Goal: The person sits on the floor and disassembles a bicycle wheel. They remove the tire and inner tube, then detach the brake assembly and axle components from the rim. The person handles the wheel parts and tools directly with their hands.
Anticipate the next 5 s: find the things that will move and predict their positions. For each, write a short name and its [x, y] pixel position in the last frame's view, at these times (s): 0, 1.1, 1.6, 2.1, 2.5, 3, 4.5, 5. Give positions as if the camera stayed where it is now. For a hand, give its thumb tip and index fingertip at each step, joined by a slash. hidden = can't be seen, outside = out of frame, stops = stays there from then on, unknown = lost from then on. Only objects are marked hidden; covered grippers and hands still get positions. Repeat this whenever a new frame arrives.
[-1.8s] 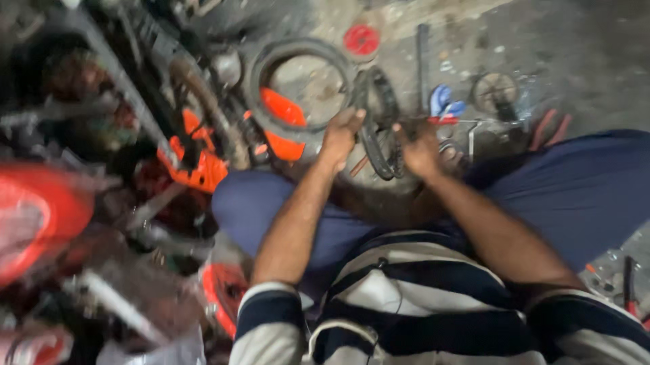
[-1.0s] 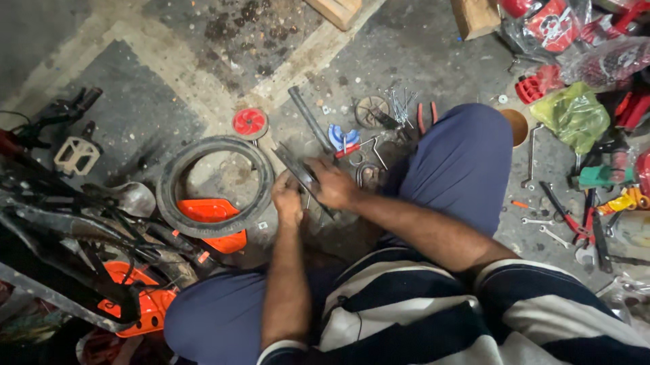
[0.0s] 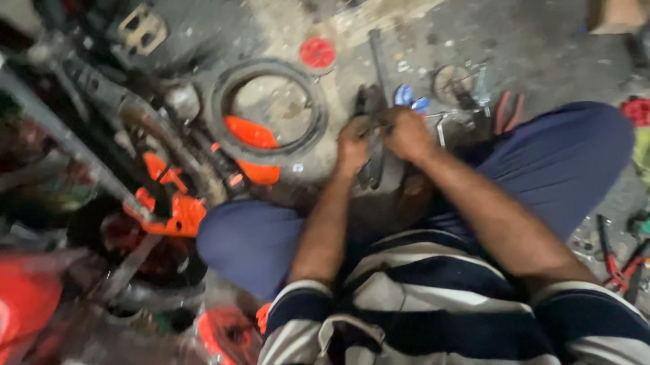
small black bicycle wheel rim: [373, 137] [361, 151] [363, 155] [366, 150] [368, 150] stops
left hand: [373, 133]/[372, 125] [352, 144]/[358, 136] [354, 145]/[363, 132] [371, 160]/[373, 123] [384, 155]/[378, 123] [384, 153]/[377, 123] [391, 153]/[381, 127] [375, 140]/[378, 134]
right hand: [381, 133]/[377, 122] [372, 131]/[375, 136] [366, 135]/[370, 136] [367, 136]/[371, 132] [368, 136]/[374, 129] [372, 130]/[377, 127] [380, 131]/[383, 123] [380, 138]/[380, 129]

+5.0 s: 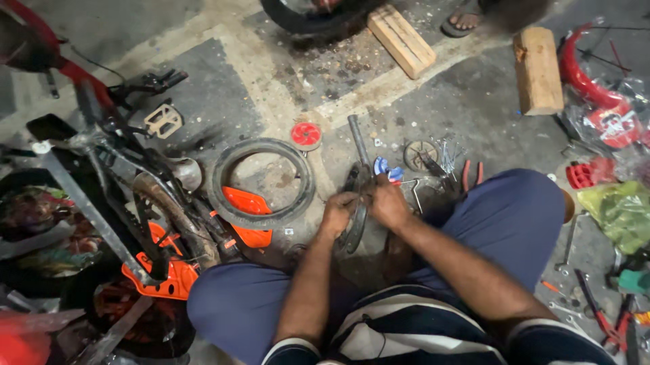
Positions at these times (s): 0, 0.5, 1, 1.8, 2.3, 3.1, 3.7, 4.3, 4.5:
small black bicycle wheel rim: [355, 208] [357, 209] [357, 209] [356, 210] [359, 212] [359, 210] [354, 211] [349, 190] [343, 200]
left hand: [360, 202]/[362, 198] [361, 206]/[362, 200] [363, 208]/[366, 200] [362, 207]/[364, 202] [363, 208]/[367, 203] [363, 206]/[368, 202] [357, 207]/[357, 200] [358, 208]/[357, 200] [339, 198]/[345, 198]
right hand: [364, 200]/[363, 192] [365, 203]/[365, 195] [368, 204]/[365, 197] [366, 204]/[365, 198] [369, 203]/[368, 196] [372, 207]/[368, 194] [385, 180]/[381, 177] [367, 176]/[368, 178] [354, 194]/[354, 192]

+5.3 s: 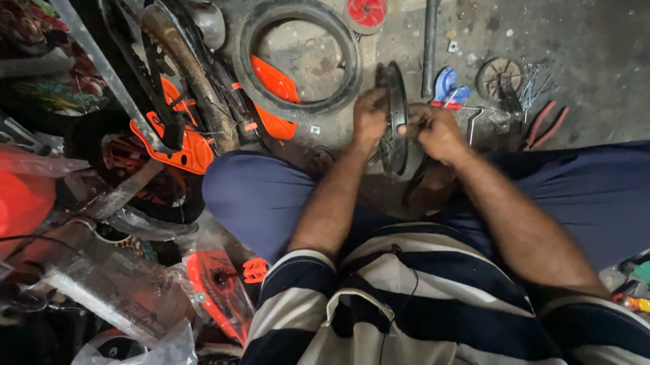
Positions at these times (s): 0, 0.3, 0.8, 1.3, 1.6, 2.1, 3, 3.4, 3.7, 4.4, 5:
left hand: [388, 101]/[389, 93] [395, 105]/[392, 87] [390, 97]/[390, 87] [387, 102]/[385, 87] [391, 101]/[390, 91] [402, 108]/[404, 101] [403, 114]/[407, 105] stops
right hand: [402, 132]/[404, 115] [400, 132]/[402, 114] [399, 128]/[402, 113] [396, 132]/[398, 116] [394, 139]/[397, 121] [408, 107]/[408, 93] [420, 107]/[423, 101] [416, 111]/[425, 97] [415, 109]/[418, 105] [418, 109]/[417, 102] [420, 117]/[419, 96]

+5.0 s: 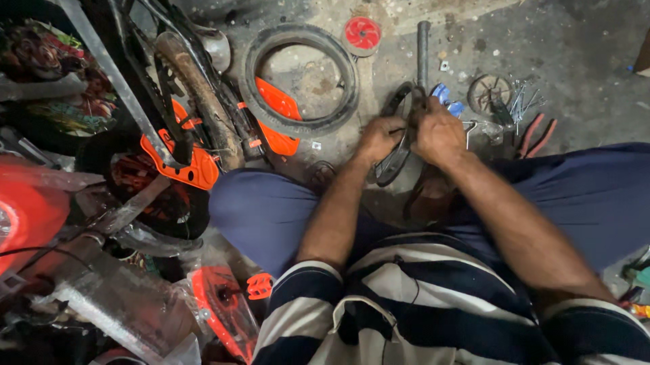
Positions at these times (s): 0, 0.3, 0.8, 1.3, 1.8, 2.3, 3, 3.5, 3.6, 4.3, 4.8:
small black bicycle wheel rim: [398, 134] [398, 132] [400, 134] [404, 131] [397, 131] [397, 131] [391, 96] [399, 103] [403, 100] [396, 137] [394, 137]
red-handled screwdriver: hidden hidden [427, 122] [430, 123] [422, 124] [415, 131] [408, 139] [428, 107] [427, 109] [424, 126] [421, 128]
left hand: [402, 134]/[406, 126] [403, 134]/[407, 126] [404, 133]/[398, 123] [404, 135]/[407, 127] [404, 135]/[403, 131] [405, 135]/[407, 121] [393, 109]/[389, 97] [401, 118]/[407, 106] [407, 119]/[399, 102] [400, 127]/[400, 122] [399, 130]/[397, 123]
right hand: [418, 134]/[416, 114] [416, 129]/[414, 115] [421, 133]/[419, 117] [424, 131]/[423, 120] [415, 134]/[412, 121] [416, 133]/[412, 122] [425, 132]/[420, 124] [425, 97]/[424, 102] [418, 96]/[423, 105] [412, 130]/[418, 116] [412, 131]/[419, 111]

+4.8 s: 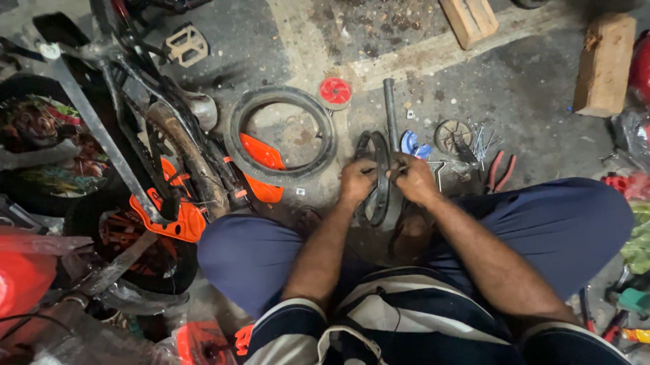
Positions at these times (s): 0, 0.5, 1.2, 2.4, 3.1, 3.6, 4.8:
left hand: [379, 171]/[378, 165] [378, 175]/[378, 162] [382, 173]/[379, 164] [384, 167]/[384, 161] [386, 171]/[386, 166] [390, 172]/[390, 166] [393, 171]/[391, 163]

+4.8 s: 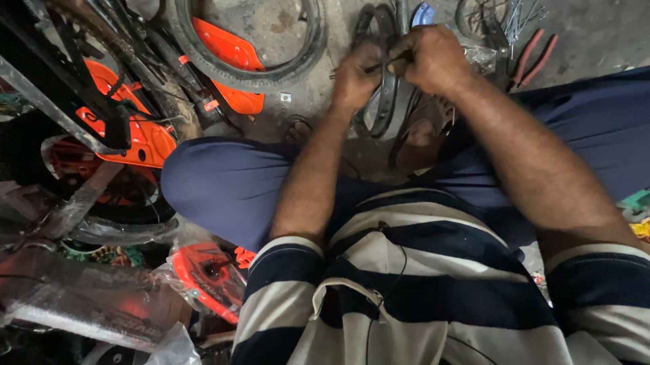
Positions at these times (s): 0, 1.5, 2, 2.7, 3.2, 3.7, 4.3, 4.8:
small black bicycle wheel rim: [377, 71] [353, 56] [365, 73] [377, 62] [375, 70] [374, 76] [374, 75] [371, 80]
red-handled screwdriver: [399, 58] [391, 45] [391, 70] [394, 73] hidden hidden hidden hidden
left hand: [389, 69]/[387, 58] [362, 64]/[367, 64] [362, 68]/[361, 52] [375, 71]/[381, 65] [375, 75]/[377, 74] stops
right hand: [393, 69]/[393, 56] [383, 35]/[389, 35] [378, 77]/[384, 56] [380, 81]/[385, 48] [389, 74]/[388, 64] [391, 85]/[384, 71] [392, 82]/[388, 68] [396, 83]/[385, 69]

